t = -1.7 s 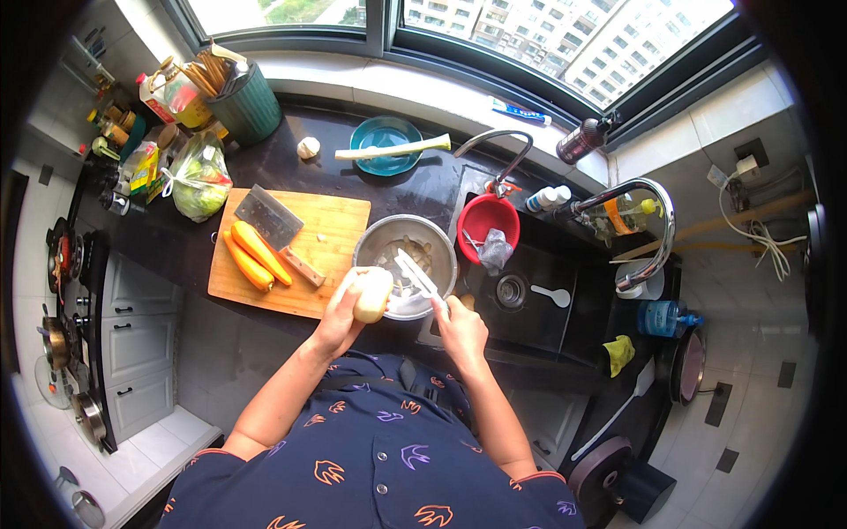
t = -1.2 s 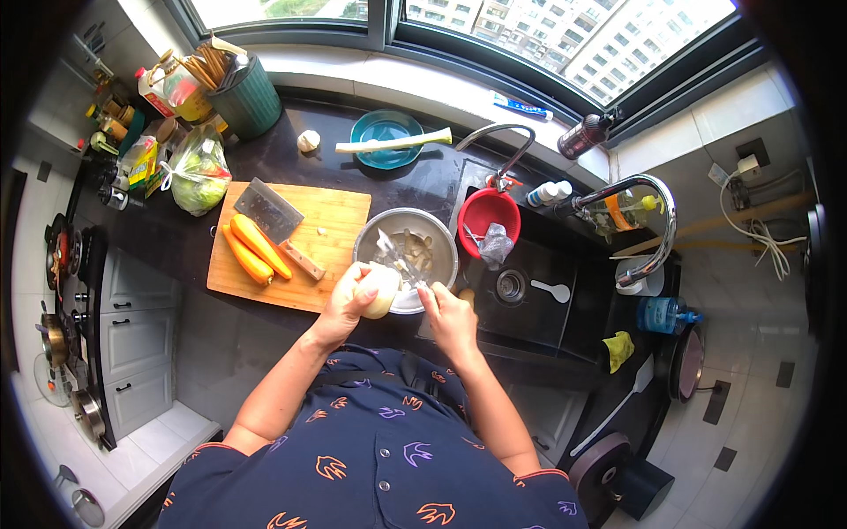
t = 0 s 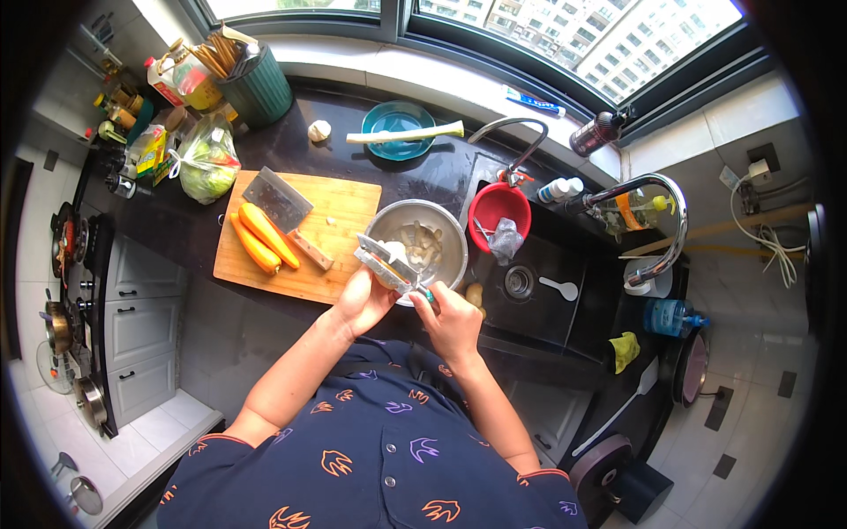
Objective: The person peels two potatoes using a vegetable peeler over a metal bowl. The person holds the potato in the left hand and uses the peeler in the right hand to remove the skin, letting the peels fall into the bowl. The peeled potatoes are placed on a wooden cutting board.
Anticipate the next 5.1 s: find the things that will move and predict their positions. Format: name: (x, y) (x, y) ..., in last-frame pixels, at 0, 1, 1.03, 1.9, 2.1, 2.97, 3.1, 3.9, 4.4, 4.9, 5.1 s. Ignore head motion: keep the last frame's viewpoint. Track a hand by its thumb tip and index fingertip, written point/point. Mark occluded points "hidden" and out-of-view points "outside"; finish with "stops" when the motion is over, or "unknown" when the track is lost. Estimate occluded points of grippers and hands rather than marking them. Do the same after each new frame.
metal vegetable peeler: (394, 271) (399, 270) (406, 259) (429, 252) (382, 274) (393, 272) (414, 252) (424, 252) (387, 276) (390, 276) (424, 259)
left hand: (370, 247)/(398, 246) (369, 253)/(394, 251) (370, 255)/(394, 253) (364, 255)/(391, 251) (361, 250)/(395, 248) (374, 256)/(400, 253) (373, 261)/(399, 259) (376, 272)/(388, 253) (361, 249)/(389, 243) (368, 259)/(391, 256) (360, 253)/(387, 254)
right hand: (413, 294)/(430, 297) (418, 292)/(439, 300) (425, 288)/(444, 299) (446, 283)/(454, 299) (404, 298)/(425, 305) (409, 294)/(428, 299) (427, 282)/(443, 289) (440, 282)/(450, 301) (410, 301)/(429, 309) (408, 296)/(433, 299) (438, 286)/(455, 301)

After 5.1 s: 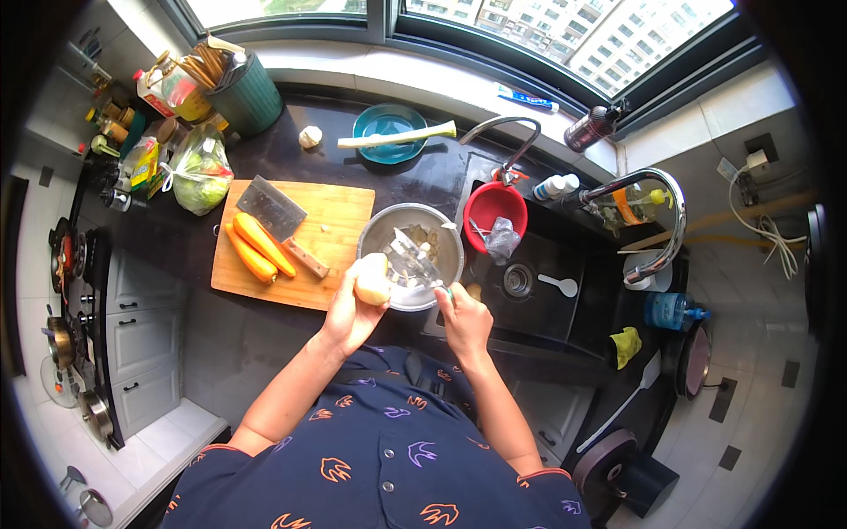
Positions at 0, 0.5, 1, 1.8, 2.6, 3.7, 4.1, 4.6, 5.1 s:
partly peeled potato: (372, 279) (380, 285) (381, 286) (384, 276) (391, 290) (380, 275) (378, 281) (374, 293) (373, 274)
metal vegetable peeler: (418, 263) (389, 281) (393, 278) (393, 279) (388, 282) (379, 290) (381, 297) (393, 288) (416, 266)
left hand: (353, 260)/(381, 259) (356, 261)/(393, 268) (361, 262)/(393, 268) (359, 261)/(391, 261) (372, 269)/(400, 267) (357, 267)/(384, 257) (354, 280)/(378, 264) (354, 273)/(376, 266) (353, 260)/(381, 256)
right hand: (434, 290)/(451, 304) (405, 303)/(425, 303) (409, 305)/(431, 307) (420, 305)/(427, 303) (408, 308)/(426, 304) (405, 316)/(418, 306) (400, 319)/(425, 311) (409, 311)/(428, 311) (435, 296)/(427, 304)

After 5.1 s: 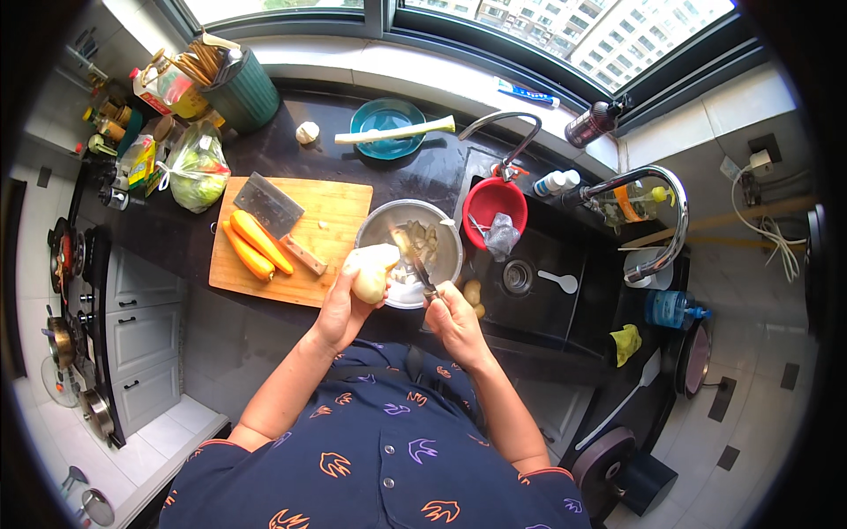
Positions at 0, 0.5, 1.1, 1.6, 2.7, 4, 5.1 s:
partly peeled potato: (372, 272) (373, 274) (371, 280) (384, 268) (377, 266) (383, 289) (380, 273)
metal vegetable peeler: (416, 264) (408, 267) (404, 271) (427, 265) (376, 304) (388, 289) (420, 258)
left hand: (352, 258)/(380, 254) (358, 254)/(382, 256) (363, 255)/(385, 259) (360, 243)/(401, 256) (347, 253)/(386, 257) (350, 271)/(388, 279) (360, 247)/(398, 265)
right hand: (435, 296)/(426, 303) (432, 299)/(431, 307) (429, 301)/(423, 322) (442, 294)/(425, 316) (402, 324)/(416, 313) (406, 304)/(422, 299) (440, 293)/(437, 292)

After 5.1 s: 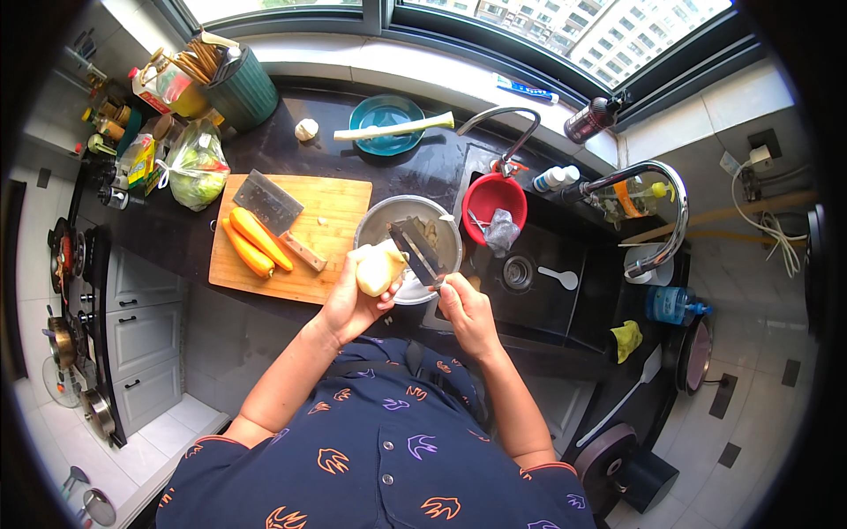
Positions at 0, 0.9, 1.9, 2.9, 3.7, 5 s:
partly peeled potato: (379, 268) (385, 265) (389, 265) (396, 266) (394, 268) (388, 260)
metal vegetable peeler: (418, 253) (419, 249) (445, 242) (436, 247) (429, 249) (426, 248)
left hand: (358, 243)/(396, 260) (364, 242)/(401, 259) (354, 244)/(402, 254) (374, 249)/(404, 247) (373, 252)/(398, 248) (367, 242)/(391, 238)
right hand: (439, 288)/(436, 287) (434, 289)/(434, 287) (457, 279)/(444, 285) (451, 283)/(439, 288) (441, 287)/(435, 291) (436, 281)/(436, 283)

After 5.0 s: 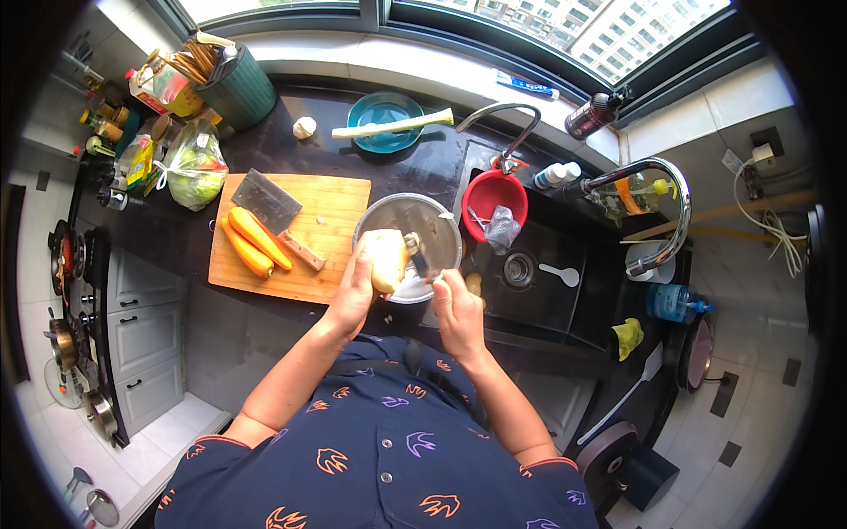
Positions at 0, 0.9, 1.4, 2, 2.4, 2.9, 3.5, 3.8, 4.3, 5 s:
metal vegetable peeler: (423, 247) (406, 265) (429, 247) (424, 249) (412, 248) (420, 246) (429, 241) (426, 244) (413, 251) (420, 246)
left hand: (364, 241)/(388, 237) (367, 242)/(392, 252) (371, 232)/(405, 252) (370, 237)/(402, 249) (357, 235)/(393, 250) (362, 236)/(399, 253) (369, 237)/(405, 255) (373, 239)/(410, 256) (369, 241)/(404, 258) (359, 241)/(399, 257)
right hand: (434, 281)/(434, 282) (422, 300)/(427, 299) (434, 289)/(435, 290) (438, 287)/(440, 285) (431, 282)/(431, 281) (433, 281)/(436, 284) (442, 275)/(444, 277) (441, 278)/(444, 279) (430, 286)/(435, 290) (434, 284)/(432, 289)

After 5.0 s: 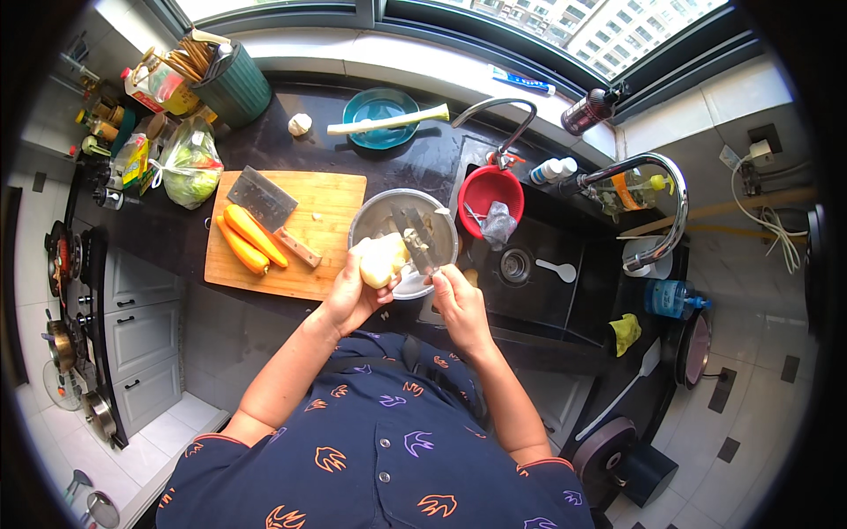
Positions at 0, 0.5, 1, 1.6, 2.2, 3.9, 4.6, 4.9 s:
metal vegetable peeler: (417, 242) (419, 239) (406, 257) (402, 253) (390, 282) (392, 272) (392, 271) (398, 268)
left hand: (356, 237)/(396, 253) (357, 238)/(396, 253) (357, 241)/(393, 256) (351, 247)/(387, 243) (354, 235)/(391, 237) (346, 249)/(382, 238) (351, 249)/(381, 236) (355, 246)/(380, 229)
right hand: (432, 280)/(430, 285) (431, 276)/(437, 278) (423, 285)/(424, 288) (421, 285)/(421, 287) (420, 302)/(423, 288) (415, 297)/(424, 279) stops

